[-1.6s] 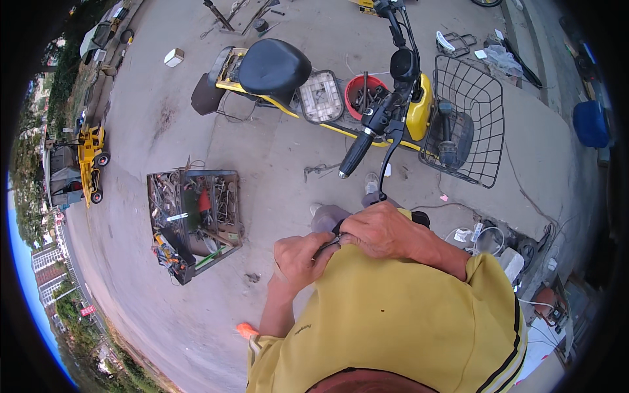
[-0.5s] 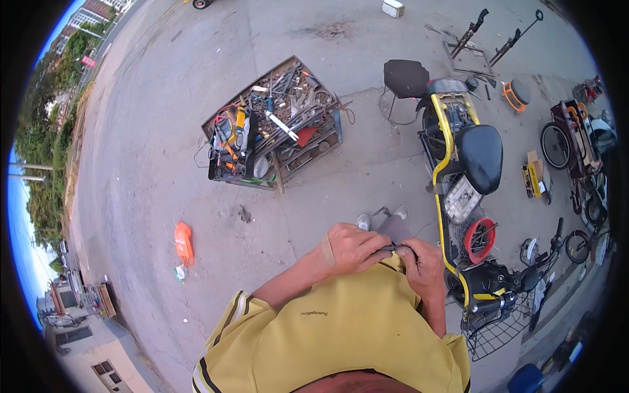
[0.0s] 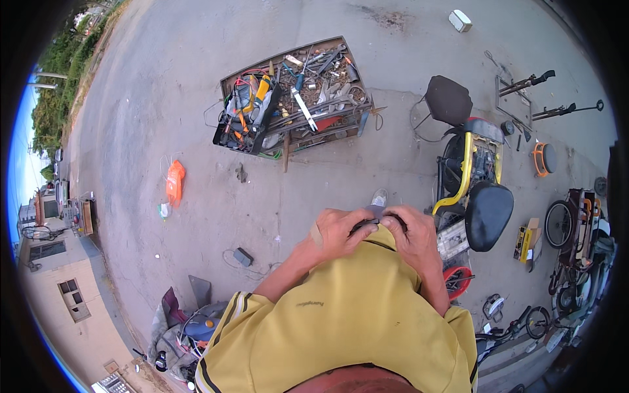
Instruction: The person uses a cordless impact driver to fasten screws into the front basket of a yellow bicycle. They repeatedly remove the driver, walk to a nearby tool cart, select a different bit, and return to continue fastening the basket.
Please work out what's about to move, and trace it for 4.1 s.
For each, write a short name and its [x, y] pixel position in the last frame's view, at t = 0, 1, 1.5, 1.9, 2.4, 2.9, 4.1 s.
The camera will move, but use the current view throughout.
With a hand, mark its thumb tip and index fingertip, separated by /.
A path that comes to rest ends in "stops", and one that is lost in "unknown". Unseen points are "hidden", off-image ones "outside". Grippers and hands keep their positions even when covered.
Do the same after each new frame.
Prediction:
screwdriver bit with chrome socket adapter: [375, 222] [289, 108] [275, 114] [303, 119] hidden hidden hidden
large open-end steel wrench: [329, 60] [329, 60] [333, 59] [334, 59] [344, 102] [338, 103] [333, 73]
left hand: [373, 229]/[370, 220] [288, 109]/[291, 116] [274, 115]/[279, 121] [301, 120]/[303, 125] [328, 117]/[327, 124] [327, 116]/[326, 125] [332, 107]/[330, 105]
right hand: [389, 219]/[392, 214] [325, 108]/[329, 100] [321, 79]/[331, 73] [342, 75]/[345, 73] [356, 123]/[359, 124] [354, 126]/[358, 128] [350, 99]/[354, 95]

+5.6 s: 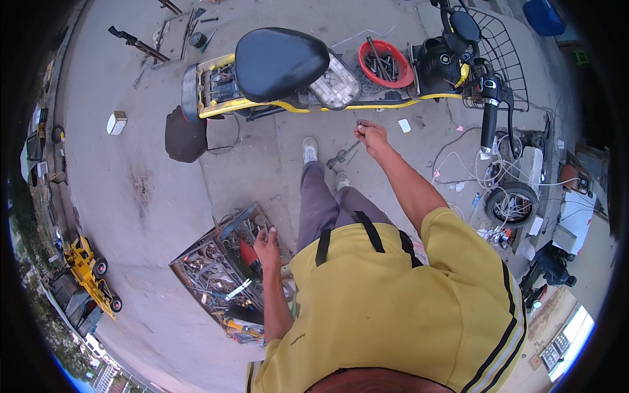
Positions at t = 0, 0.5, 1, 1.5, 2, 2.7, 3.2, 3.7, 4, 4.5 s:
cordless impact driver: hidden hidden hidden [478, 73] [478, 73] [459, 69] [507, 65] [530, 84] [528, 86] [522, 92]
screwdriver bit with chrome socket adapter: hidden hidden [278, 164] [400, 171] [503, 189] [527, 135] [502, 82] [495, 63] [492, 71] [486, 81]
left hand: [274, 230]/[276, 232] [260, 224]/[261, 230] [279, 170]/[280, 179] [401, 177]/[401, 175] [503, 191]/[504, 191] [530, 138]/[527, 134] [501, 79]/[498, 79] [487, 62]/[485, 62] [481, 71]/[481, 73] [474, 81]/[476, 88]
right hand: [357, 126]/[356, 123] [348, 106]/[349, 106] [360, 174]/[364, 174] [425, 225]/[427, 223] [501, 133]/[508, 125] [460, 79]/[464, 72] [499, 58]/[494, 66] [521, 78]/[516, 88] [520, 82]/[515, 91] [514, 90]/[511, 98]

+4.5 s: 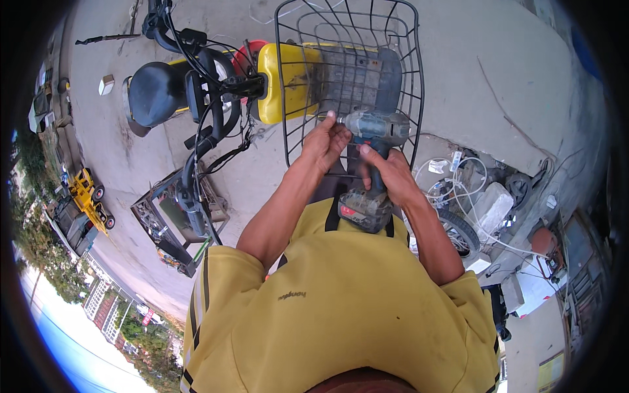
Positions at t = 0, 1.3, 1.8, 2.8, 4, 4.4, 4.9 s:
cordless impact driver: [374, 159] [363, 137] stops
screwdriver bit with chrome socket adapter: [332, 119] [337, 104] stops
left hand: [330, 110]/[337, 119] [329, 104]/[337, 103] [329, 105]/[337, 102] [290, 126]/[294, 125] [291, 130]/[282, 110] stops
right hand: [363, 149]/[362, 157] [360, 123]/[352, 130] [357, 124]/[351, 131] [354, 124]/[351, 130] stops

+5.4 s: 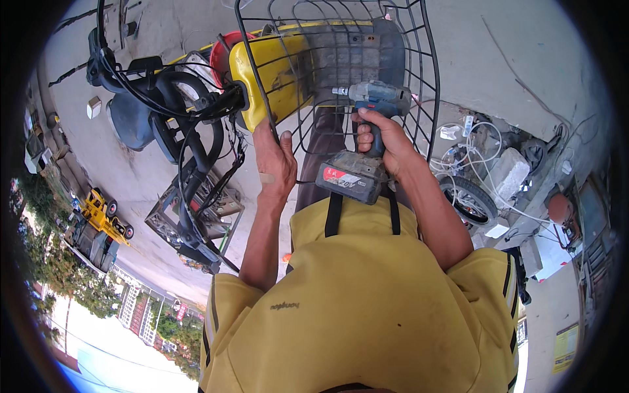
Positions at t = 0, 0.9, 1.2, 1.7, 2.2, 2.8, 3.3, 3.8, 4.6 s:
black wire basket: [344, 67] [338, 66] [339, 57] [347, 80] stops
cordless impact driver: [371, 134] [372, 136] [376, 141] [419, 181] [431, 190] [427, 181] [410, 162] [359, 113] [391, 70]
screwdriver bit with chrome socket adapter: [335, 90] [339, 91] [342, 85] [342, 114] [371, 131] [368, 109] [349, 85] [319, 128] [371, 105]
left hand: [283, 134]/[270, 116] [313, 89]/[312, 86] [314, 79]/[315, 73] [276, 112]/[275, 99] [303, 191]/[302, 184] [236, 125]/[239, 122] [240, 114]/[243, 112] [306, 177]/[308, 171] [339, 165]/[337, 150]
right hand: [362, 113]/[358, 121] [364, 112]/[359, 121] [364, 119]/[363, 125] [423, 172]/[399, 164] [438, 203]/[412, 176] [414, 199]/[423, 164] [394, 176]/[408, 136] [369, 121]/[345, 106] [399, 75]/[386, 73]

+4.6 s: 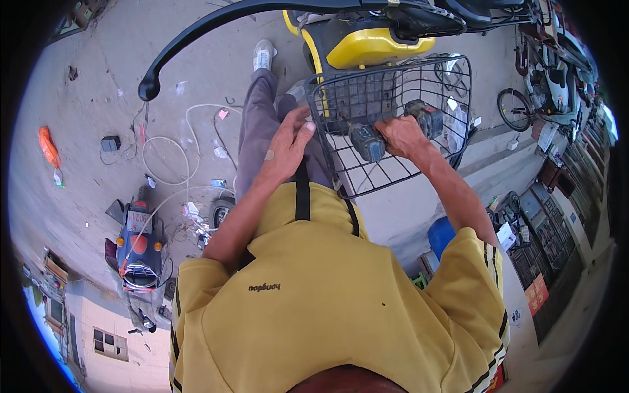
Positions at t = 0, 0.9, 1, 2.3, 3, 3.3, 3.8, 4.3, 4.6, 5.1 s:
black wire basket: [390, 120] [393, 120] [394, 120] [392, 119] [394, 118] [405, 114] stops
cordless impact driver: [388, 133] [385, 137] [386, 137] [392, 134] [396, 136] [416, 151] [431, 207] [384, 217] [380, 235] [344, 253]
screwdriver bit with chrome socket adapter: [343, 120] [346, 125] [345, 126] [347, 123] [352, 125] [365, 125] [400, 152] [382, 156] [406, 180] [387, 220]
left hand: [312, 124]/[306, 109] [328, 131]/[309, 111] [329, 131]/[309, 111] [331, 131]/[308, 112] [324, 127]/[299, 101] [349, 128]/[345, 115] [380, 106]/[387, 113] [391, 106]/[390, 117] [285, 68]/[289, 71] outside
right hand: [388, 140]/[383, 129] [377, 139]/[378, 136] [375, 140]/[376, 137] [382, 136]/[381, 132] [391, 139]/[385, 131] [409, 157]/[406, 143] [422, 207]/[430, 191] [360, 214]/[369, 202] [375, 230]/[375, 213] [349, 248]/[345, 243]

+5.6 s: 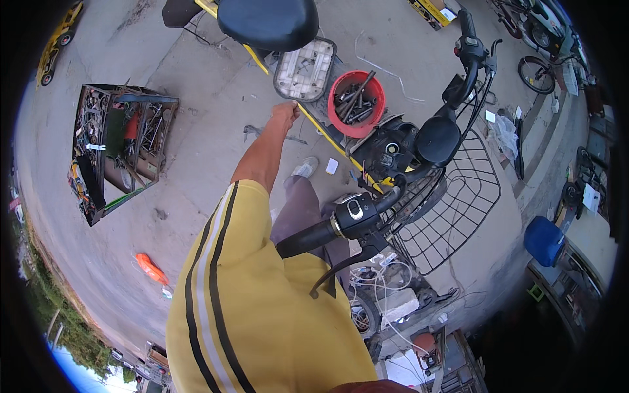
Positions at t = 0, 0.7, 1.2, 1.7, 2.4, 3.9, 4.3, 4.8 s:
black wire basket: [447, 201] [447, 201] [432, 181] [464, 214] [506, 167] [500, 115] stops
left hand: [295, 102]/[296, 103] [294, 197]/[294, 189] [374, 194]/[371, 178] [450, 230]/[454, 227] [532, 176]/[531, 175] [320, 234]/[313, 226] [351, 181]/[331, 163] [365, 154]/[357, 151]
right hand: [379, 330]/[370, 335] [367, 322]/[358, 325] [357, 319]/[350, 319] [348, 321]/[342, 322] [367, 314]/[362, 316] [397, 301]/[393, 302] [394, 303]/[390, 305] [390, 306]/[386, 308]

